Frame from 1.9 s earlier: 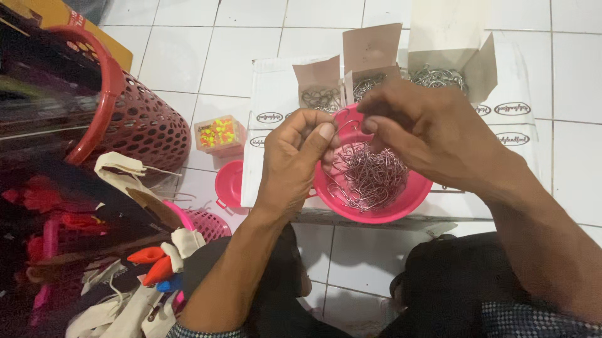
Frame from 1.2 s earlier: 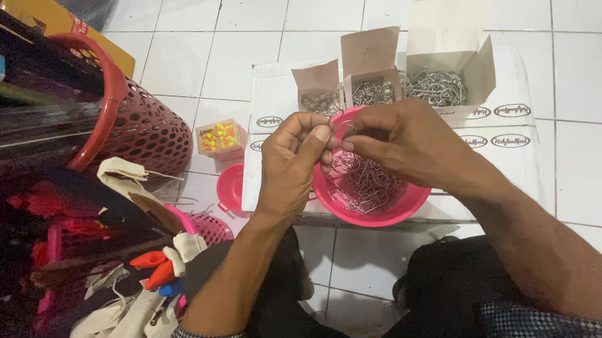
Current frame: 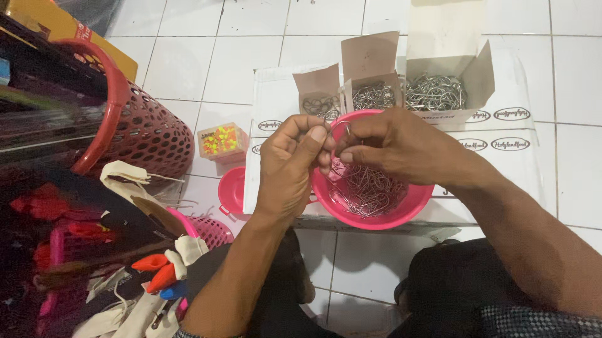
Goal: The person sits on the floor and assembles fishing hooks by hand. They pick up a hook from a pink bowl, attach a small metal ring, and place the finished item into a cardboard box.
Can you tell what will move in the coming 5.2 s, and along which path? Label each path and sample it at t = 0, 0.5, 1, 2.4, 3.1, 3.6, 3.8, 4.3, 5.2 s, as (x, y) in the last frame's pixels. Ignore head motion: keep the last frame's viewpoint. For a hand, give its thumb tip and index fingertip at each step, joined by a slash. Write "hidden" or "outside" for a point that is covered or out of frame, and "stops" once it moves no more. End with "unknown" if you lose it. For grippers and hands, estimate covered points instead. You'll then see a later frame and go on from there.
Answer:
silver fishing hook: (339, 128) (342, 127) (344, 126) (328, 119) (321, 121) (321, 119) (324, 121) (343, 135) (346, 136)
silver fishing hook: (339, 156) hidden hidden (389, 73) hidden hidden hidden hidden hidden
silver fishing hook: hidden hidden hidden hidden hidden hidden (343, 158) (350, 138) (354, 138)
left hand: (322, 131)/(323, 128) (324, 131)/(327, 129) (325, 131)/(329, 128) (321, 129)/(325, 127) (314, 124)/(316, 124) (314, 124)/(316, 123) (315, 127)/(319, 126) (334, 135)/(339, 134) (331, 134)/(336, 132)
right hand: (341, 155)/(335, 164) (356, 156)/(365, 155) (356, 143)/(365, 138) (387, 71)/(388, 63) (346, 176)/(346, 173) (336, 177)/(343, 180) (353, 159)/(357, 161) (353, 136)/(354, 142) (360, 141)/(356, 147)

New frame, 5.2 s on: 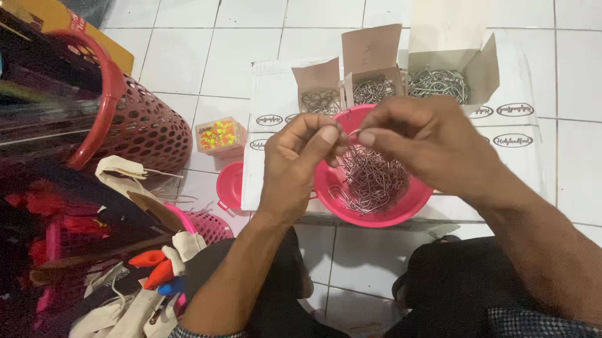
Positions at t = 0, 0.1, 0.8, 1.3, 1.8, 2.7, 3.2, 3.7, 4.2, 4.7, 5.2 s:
silver fishing hook: (346, 132) (338, 119) (339, 125) (338, 120) (335, 117) (356, 124) (367, 133) (357, 131) (349, 121) (354, 123) (361, 129)
silver fishing hook: (355, 135) (354, 128) (380, 95) (443, 62) hidden hidden hidden hidden hidden hidden hidden
silver fishing hook: hidden hidden hidden hidden hidden hidden (364, 156) (362, 157) (367, 145) (372, 133) (368, 129)
left hand: (331, 131)/(336, 129) (329, 131)/(333, 130) (331, 131)/(334, 129) (331, 130)/(334, 129) (328, 127)/(332, 126) (345, 138)/(351, 139) (353, 144)/(359, 141) (347, 140)/(350, 143) (338, 134)/(344, 133) (342, 135)/(346, 138) (348, 139)/(351, 141)
right hand: (361, 138)/(356, 144) (366, 123)/(359, 124) (404, 82)/(398, 88) (449, 67)/(451, 54) (363, 186)/(358, 178) (373, 167)/(375, 170) (367, 159)/(366, 155) (368, 161)/(371, 156) (386, 168)/(384, 155) (383, 136)/(375, 132) (379, 131)/(377, 126)

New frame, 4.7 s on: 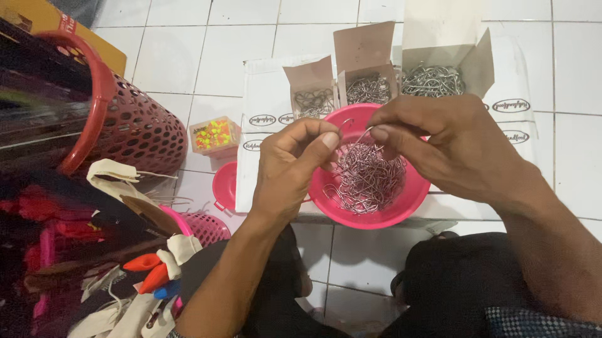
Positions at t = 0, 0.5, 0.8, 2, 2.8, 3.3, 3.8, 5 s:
silver fishing hook: (345, 124) (353, 130) (353, 129) (348, 123) (347, 123) (351, 126) (359, 135) (348, 126)
silver fishing hook: hidden hidden hidden hidden hidden hidden (365, 136) (355, 127)
left hand: (333, 136)/(338, 139) (339, 141)/(344, 142) (340, 140)/(344, 142) (334, 136)/(339, 142) (334, 136)/(338, 141) (338, 139)/(343, 141) (346, 144)/(349, 151) (335, 138)/(340, 138)
right hand: (375, 137)/(367, 133) (370, 132)/(369, 127) (376, 125)/(373, 121) (380, 201)/(392, 213) (356, 165)/(358, 172) (378, 154)/(381, 159) (385, 144)/(373, 143) (366, 125)/(368, 129)

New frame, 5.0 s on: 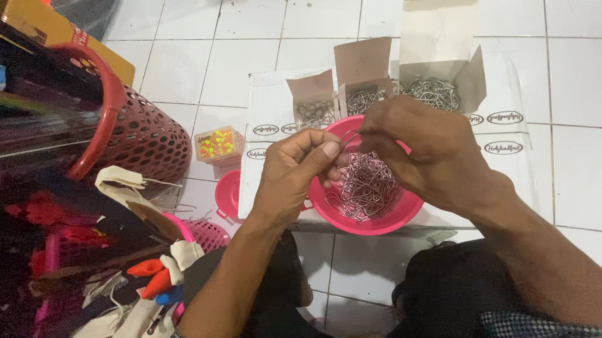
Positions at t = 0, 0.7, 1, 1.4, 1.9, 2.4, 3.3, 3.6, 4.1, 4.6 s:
silver fishing hook: (347, 136) (349, 137) (350, 138) (342, 132) (345, 132) (345, 131) (331, 123) (324, 122) stops
silver fishing hook: (354, 137) (355, 138) (355, 138) (428, 72) hidden hidden hidden hidden hidden hidden
left hand: (335, 147)/(340, 148) (337, 147)/(341, 151) (336, 147)/(341, 151) (331, 144)/(335, 145) (331, 143)/(336, 146) (332, 142)/(334, 147) (319, 136)/(326, 133) (317, 134)/(327, 131) (314, 133)/(326, 130) (319, 132)/(328, 134)
right hand: (364, 135)/(366, 139) (363, 135)/(366, 135) (365, 134)/(366, 133) (462, 66)/(442, 71) (396, 166)/(387, 147) (368, 176)/(366, 171) (373, 149)/(371, 156) (384, 177)/(388, 176) (378, 176)/(387, 189) (374, 179)/(371, 185)

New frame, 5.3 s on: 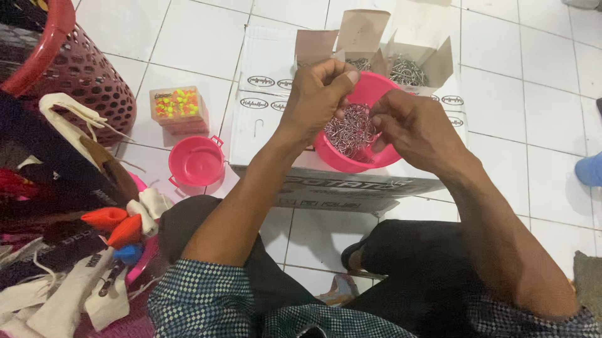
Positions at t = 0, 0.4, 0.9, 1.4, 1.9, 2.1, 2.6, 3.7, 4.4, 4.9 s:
silver fishing hook: (361, 70) (368, 72) (371, 78) (373, 80) (372, 84) (370, 85) (371, 85) (369, 84) (337, 59) (340, 64)
silver fishing hook: (371, 115) (382, 104) (376, 101) (376, 100) (383, 82) (382, 78) (387, 79) (383, 79) (383, 51) hidden
left hand: (356, 75)/(358, 84) (364, 77)/(363, 86) (364, 85)/(364, 88) (361, 88)/(362, 91) (366, 84)/(363, 93) (363, 90)/(360, 95) (362, 94)/(362, 94) (360, 94)/(361, 94) (332, 69)/(332, 69) (334, 70)/(334, 72)
right hand: (376, 118)/(373, 127) (386, 114)/(383, 117) (385, 106)/(375, 96) (387, 103)/(378, 100) (384, 88)/(382, 79) (397, 75)/(391, 74) (395, 76)/(387, 72) (387, 75)/(385, 69) (395, 51)/(387, 48) (397, 40)/(390, 35)

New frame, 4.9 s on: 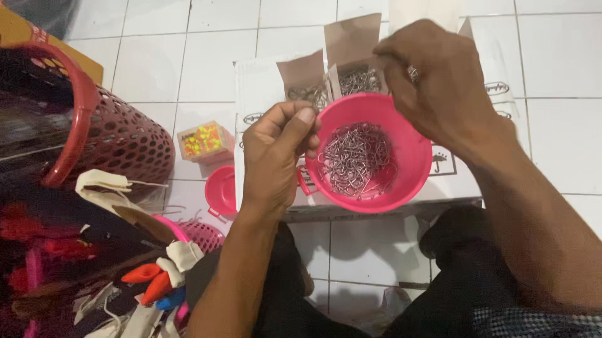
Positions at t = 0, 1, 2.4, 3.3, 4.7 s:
silver fishing hook: (317, 104) (324, 109) (352, 125) (346, 117) (340, 113)
silver fishing hook: hidden hidden (358, 142) (355, 128) (362, 116)
left hand: (310, 113)/(313, 113) (319, 119)/(322, 117) (340, 136)/(345, 138) (337, 132)/(338, 131) (329, 130)/(331, 128)
right hand: (383, 56)/(374, 52) (342, 150)/(343, 151) (364, 145)/(356, 137) (362, 133)/(358, 137) (378, 114)/(374, 125)

